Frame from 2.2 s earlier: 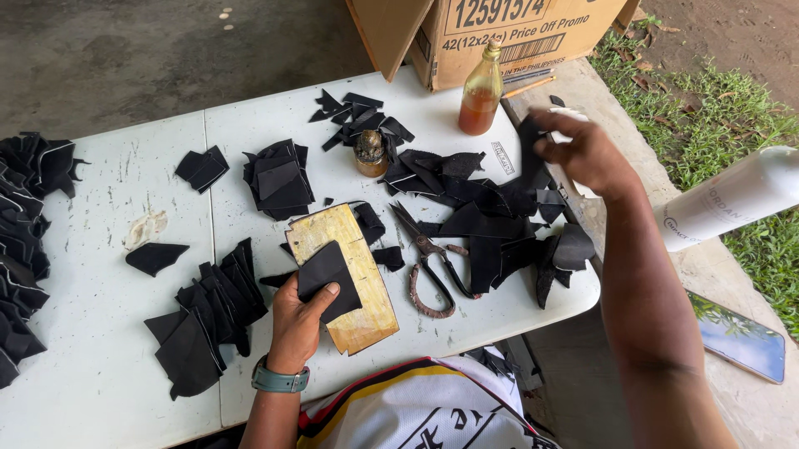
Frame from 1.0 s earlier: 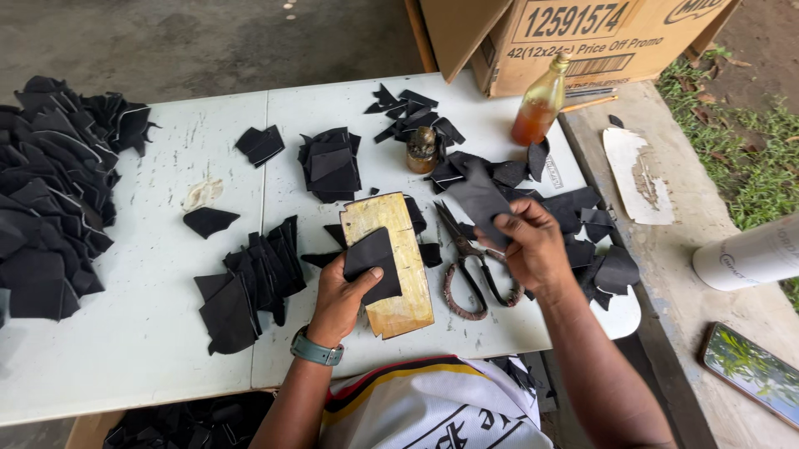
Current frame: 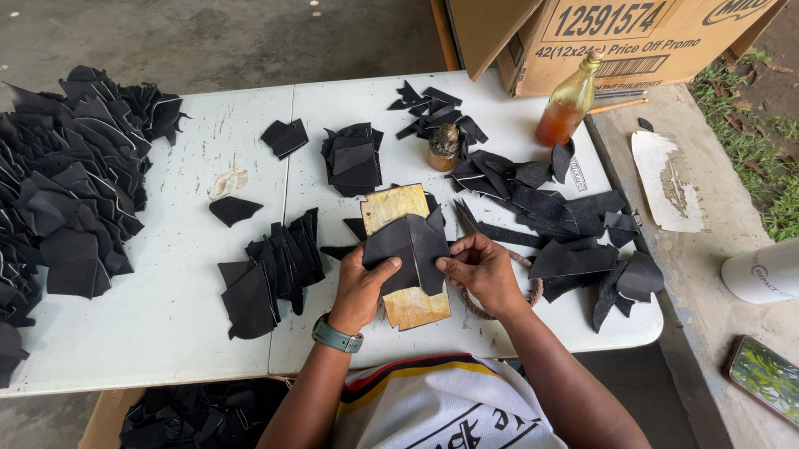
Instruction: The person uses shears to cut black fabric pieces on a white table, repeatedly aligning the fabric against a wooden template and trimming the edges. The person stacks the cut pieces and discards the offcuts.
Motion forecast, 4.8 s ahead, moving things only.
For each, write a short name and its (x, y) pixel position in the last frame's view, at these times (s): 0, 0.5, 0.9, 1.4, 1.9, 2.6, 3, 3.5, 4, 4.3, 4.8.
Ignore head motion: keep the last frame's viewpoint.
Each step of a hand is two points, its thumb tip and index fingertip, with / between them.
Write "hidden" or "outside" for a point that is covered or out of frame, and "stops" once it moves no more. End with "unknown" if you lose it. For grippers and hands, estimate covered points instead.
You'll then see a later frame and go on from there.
yellowish wooden template board: (406, 257) (407, 257) (409, 261) (417, 256) (410, 256) (412, 258) (413, 261) (413, 261) (412, 263) (409, 248) (412, 238)
black four-sided fabric piece: (391, 254) (393, 256) (394, 260) (402, 257) (395, 258) (397, 258) (398, 260) (399, 260) (397, 261) (400, 239) (407, 226)
left hand: (398, 261)/(398, 241) (399, 259)/(401, 241) (399, 258)/(401, 241) (371, 240)/(399, 231) (401, 260)/(401, 240) (403, 262)/(403, 242) (405, 264)/(406, 246) (405, 264)/(406, 245) (405, 265)/(407, 246) (400, 243)/(409, 229) (408, 230)/(422, 219)
right hand: (441, 263)/(451, 254) (448, 256)/(450, 256) (452, 257)/(452, 258) (463, 251)/(467, 255) (458, 255)/(459, 259) (475, 240)/(468, 241) (456, 251)/(458, 245) (455, 252)/(457, 247) (453, 254)/(455, 244) (442, 263)/(444, 258) (428, 266)/(427, 266)

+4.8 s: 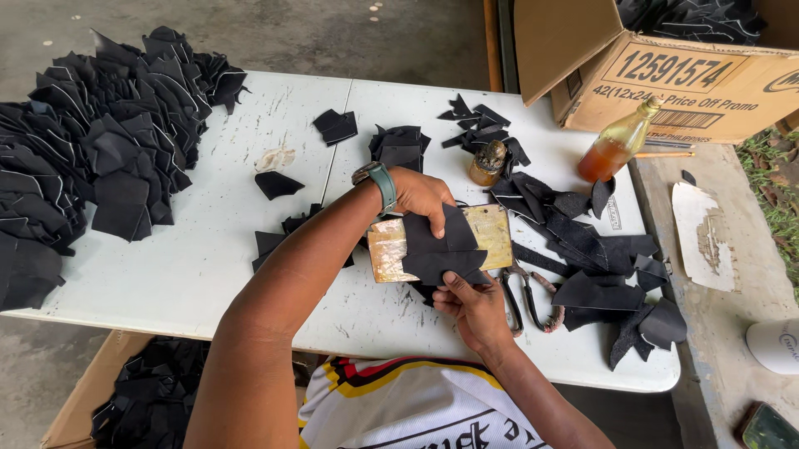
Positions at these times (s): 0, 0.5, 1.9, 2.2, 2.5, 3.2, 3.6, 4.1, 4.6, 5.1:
yellowish wooden template board: (439, 244) (435, 246) (434, 247) (437, 248) (439, 252) (423, 258) (433, 269) stops
black four-sided fabric piece: (437, 232) (434, 233) (434, 232) (437, 233) (441, 237) (409, 249) (419, 260) stops
black notched fabric scrap: (446, 266) (444, 266) (440, 272) (443, 271) (463, 267) (512, 280) (537, 306) stops
curved black fabric strip: hidden hidden hidden hidden hidden (633, 229) (633, 229) (578, 230) (582, 253) (582, 253)
left hand: (438, 236)/(451, 228) (458, 225)/(450, 226) (473, 195)/(461, 196) (466, 215)/(463, 220) (445, 244)/(451, 222) (416, 248)/(425, 237) (428, 258)/(438, 244) (427, 262)/(435, 246) stops
right hand: (452, 275)/(450, 276) (449, 274)/(446, 279) (449, 278)/(445, 284) (452, 278)/(447, 283) (458, 277)/(454, 284) (483, 288)/(486, 294) (561, 260)/(560, 249) (592, 252)/(595, 233) (648, 240)/(653, 217) (609, 244)/(611, 220)

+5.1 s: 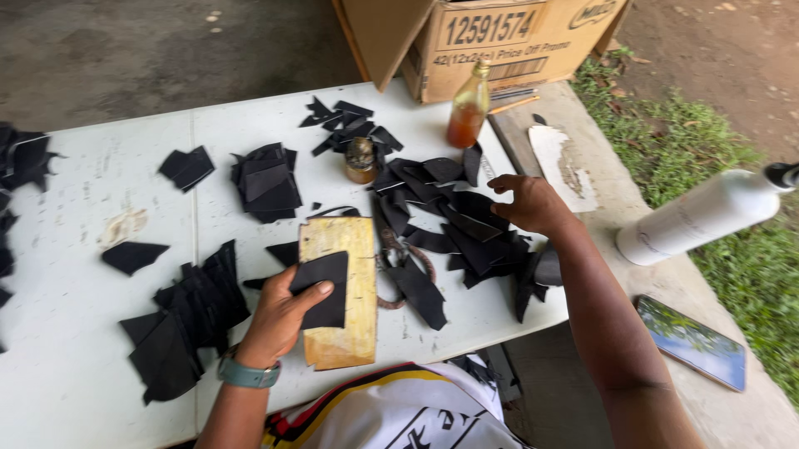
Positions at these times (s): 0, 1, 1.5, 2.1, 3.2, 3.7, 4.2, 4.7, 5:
black four-sided fabric piece: (321, 289) (320, 288) (326, 281) (319, 280) (329, 280) (326, 278) (330, 280) (331, 283) (337, 283)
long black pointed fabric scrap: hidden (441, 223) (397, 254) (396, 251) (371, 277) (368, 276) (371, 278) stops
left hand: (329, 285)/(334, 267) (327, 285)/(329, 263) (331, 277)/(332, 258) (325, 276)/(324, 257) (334, 277)/(335, 261) (331, 275)/(332, 259) (324, 274)/(332, 257) (337, 278)/(337, 261) (343, 282)/(311, 258)
right hand: (497, 208)/(493, 186) (449, 235)/(455, 187) (396, 247)/(393, 234) (398, 264)/(399, 255) (381, 286)/(381, 258) (383, 278)/(381, 258) (387, 279)/(384, 258) (383, 278)/(382, 265) (378, 280)/(384, 273)

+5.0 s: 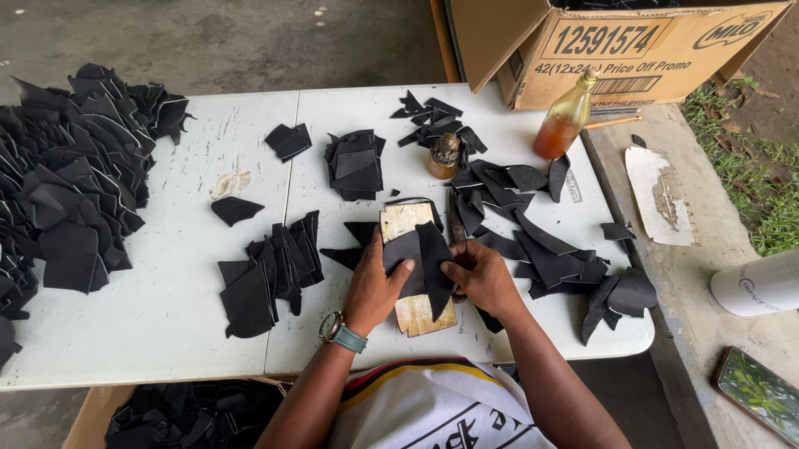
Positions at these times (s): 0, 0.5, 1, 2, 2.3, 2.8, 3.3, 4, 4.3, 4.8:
yellowish wooden template board: (418, 268) (416, 274) (416, 274) (421, 278) (431, 278) (449, 261) (448, 270) (453, 290) (414, 268) (309, 231)
long black pointed fabric scrap: (436, 268) (438, 257) (415, 233) hidden hidden hidden hidden hidden hidden hidden
dark squarish fabric piece: hidden hidden hidden (365, 168) (366, 167) (425, 245) (436, 259) (439, 289) (398, 269) (302, 239)
left hand: (410, 262)/(383, 236) (398, 260)/(401, 244) (415, 262)/(410, 256) (352, 212)/(330, 182) (371, 186)/(350, 156) (413, 238)/(407, 220) (412, 261)/(413, 255) (424, 291)/(424, 273) (395, 274)/(395, 260) (297, 243)/(294, 230)
right hand: (443, 267)/(448, 261) (447, 256)/(442, 248) (423, 270)/(416, 266) (423, 300)/(440, 235) (437, 284)/(456, 238) (466, 247)/(461, 241) (460, 264)/(459, 249) (456, 270)/(453, 254) (485, 258)/(482, 240) (478, 268)/(475, 258)

